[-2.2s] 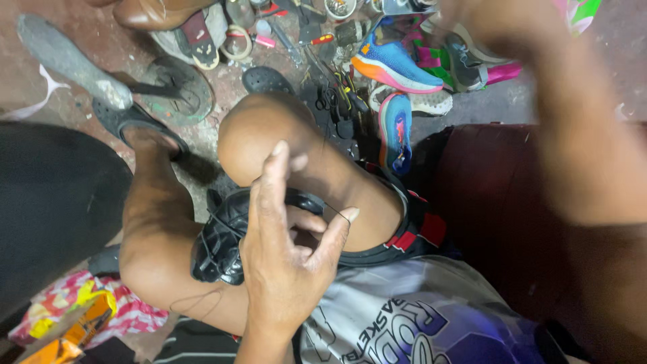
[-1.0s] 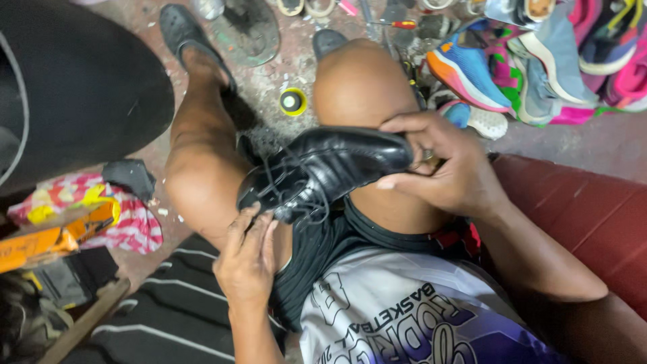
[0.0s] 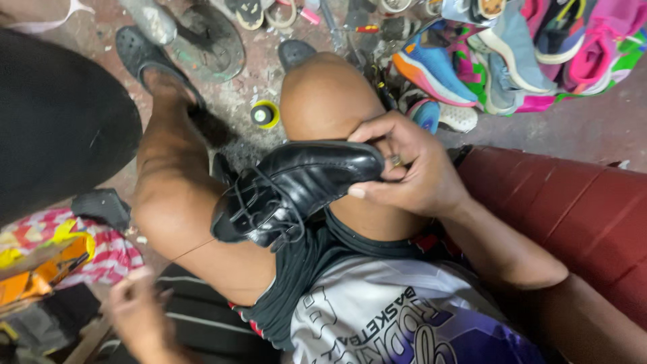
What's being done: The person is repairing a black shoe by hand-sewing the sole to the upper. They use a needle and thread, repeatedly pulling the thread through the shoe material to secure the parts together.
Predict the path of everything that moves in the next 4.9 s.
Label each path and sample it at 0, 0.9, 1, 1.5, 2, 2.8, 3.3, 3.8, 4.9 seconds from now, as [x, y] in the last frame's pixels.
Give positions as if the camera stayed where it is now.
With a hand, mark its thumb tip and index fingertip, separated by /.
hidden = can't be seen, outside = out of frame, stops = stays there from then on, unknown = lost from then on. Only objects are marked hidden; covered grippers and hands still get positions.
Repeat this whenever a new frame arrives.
black leather lace-up shoe: [295, 187] [299, 184] [299, 181] [297, 183] [304, 184] [306, 182] [300, 184] [282, 198] [281, 195]
wooden-handled sewing awl: [395, 160] [397, 160] [401, 159] [398, 157] [404, 159] [407, 156] [400, 158] [419, 178] [377, 166]
black sewing thread: [187, 253] [185, 249] [194, 252] [174, 245] [194, 252] [197, 251] [204, 250] [193, 259] [197, 252]
left hand: [142, 272]/[139, 275] [161, 265]/[175, 291] [126, 283]/[150, 306] [201, 266]/[207, 245] [164, 254]/[160, 250] [122, 318]/[95, 320] [263, 230]/[259, 220] [255, 225]/[254, 219] [259, 227]/[261, 222]
right hand: [357, 191]/[357, 140] [363, 194]/[360, 143] [365, 192]/[363, 140] [364, 188]/[362, 136] [370, 191]/[366, 136] [375, 189]/[375, 167] [364, 195]/[360, 140] [401, 224]/[371, 132] [337, 201]/[338, 153]

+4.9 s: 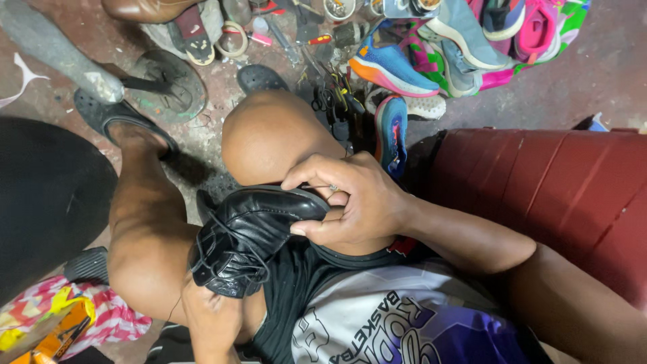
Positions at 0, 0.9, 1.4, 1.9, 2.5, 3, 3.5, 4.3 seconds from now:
black leather lace-up shoe: [251, 231] [245, 221] [257, 211] [265, 222] [214, 244] [257, 282] [234, 317] [197, 268]
wooden-handled sewing awl: [334, 189] [374, 158] [341, 158] [337, 172] [331, 189] [406, 149] [363, 193] [287, 269]
black sewing thread: [178, 301] [337, 186] [337, 144] [190, 303] [308, 153] [340, 169] [313, 172] [313, 172]
left hand: [239, 263]/[242, 256] [312, 240]/[268, 213] [349, 208]/[307, 170] [189, 286]/[171, 271] [296, 203]/[285, 179] [136, 312]/[214, 282] [149, 338]/[229, 295] [261, 252]/[276, 251]
right hand: [301, 230]/[292, 184] [346, 178]/[356, 183] [312, 166]/[322, 183] [293, 184]/[325, 181] [321, 140]/[312, 168] [409, 107]/[386, 127] [302, 296]/[275, 297] [330, 267]/[290, 261]

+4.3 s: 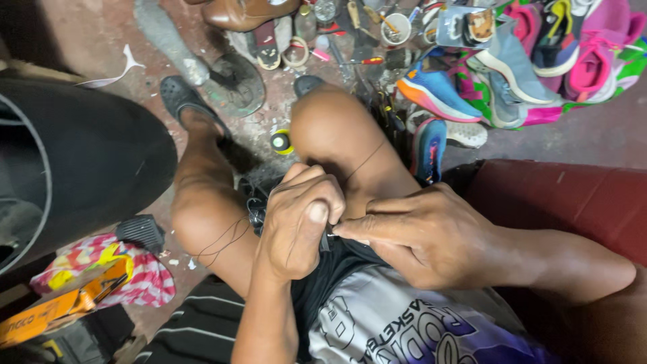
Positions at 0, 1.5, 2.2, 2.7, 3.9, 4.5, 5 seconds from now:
black leather lace-up shoe: [265, 212] [274, 186] [296, 200] [289, 204] [278, 205] [312, 199] [319, 194]
wooden-handled sewing awl: [336, 235] hidden [387, 188] [384, 186] hidden [434, 150] [437, 143]
black sewing thread: [366, 162] [366, 162] [366, 162] [366, 162] [366, 162] [230, 259] [249, 269]
left hand: [325, 204]/[329, 216] [365, 155]/[360, 163] [250, 237]/[269, 206] [267, 255]/[287, 209] [325, 220]/[324, 190] [243, 283]/[218, 278] [223, 289]/[200, 284]
right hand: [374, 240]/[340, 227] [397, 208]/[369, 185] [401, 191]/[382, 188] [412, 186]/[386, 184] [389, 203]/[376, 194] [413, 160]/[404, 157] [421, 159]/[415, 157]

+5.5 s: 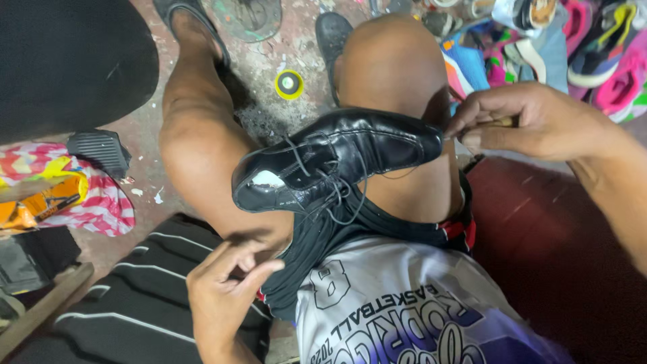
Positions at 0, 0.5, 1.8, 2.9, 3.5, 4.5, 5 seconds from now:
black leather lace-up shoe: [336, 160] [326, 159] [306, 164] [317, 165] [312, 166] [297, 172] [331, 156]
wooden-handled sewing awl: [495, 122] [490, 130] [413, 151] [404, 168] [428, 152] [429, 148] hidden
black sewing thread: [265, 249] [263, 240] [394, 143] [421, 122] [410, 124] [401, 127] [432, 138]
left hand: [274, 262]/[256, 246] [210, 266]/[221, 259] [291, 185]/[306, 170] [305, 175]/[325, 159] [293, 177]/[308, 164] [262, 199]/[270, 185] [320, 200]/[305, 176]
right hand: [471, 143]/[455, 138] [458, 143]/[445, 134] [429, 158]/[427, 142] [408, 171]/[409, 154] [426, 164]/[431, 148] [432, 162]/[463, 139] [458, 150]/[485, 132]

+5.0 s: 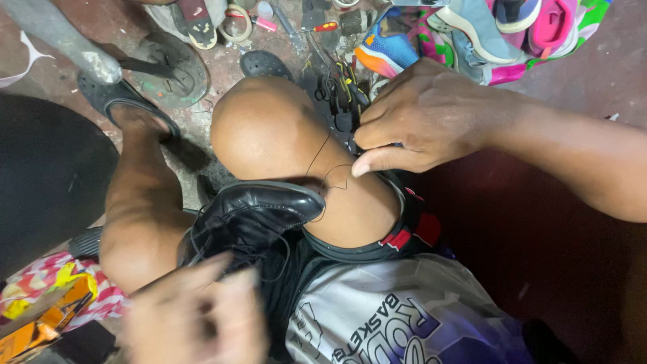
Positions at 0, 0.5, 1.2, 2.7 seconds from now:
black leather lace-up shoe: [248, 222] [220, 231] [209, 234] [207, 239]
black sewing thread: [334, 172] [324, 180] [350, 167] [353, 208]
left hand: [250, 270]/[227, 254] [315, 183]/[304, 176] [310, 193]/[306, 143] [343, 221]/[308, 143]
right hand: [363, 174]/[387, 143] [351, 218]/[344, 188] [377, 150]/[378, 161] [364, 189]/[327, 178]

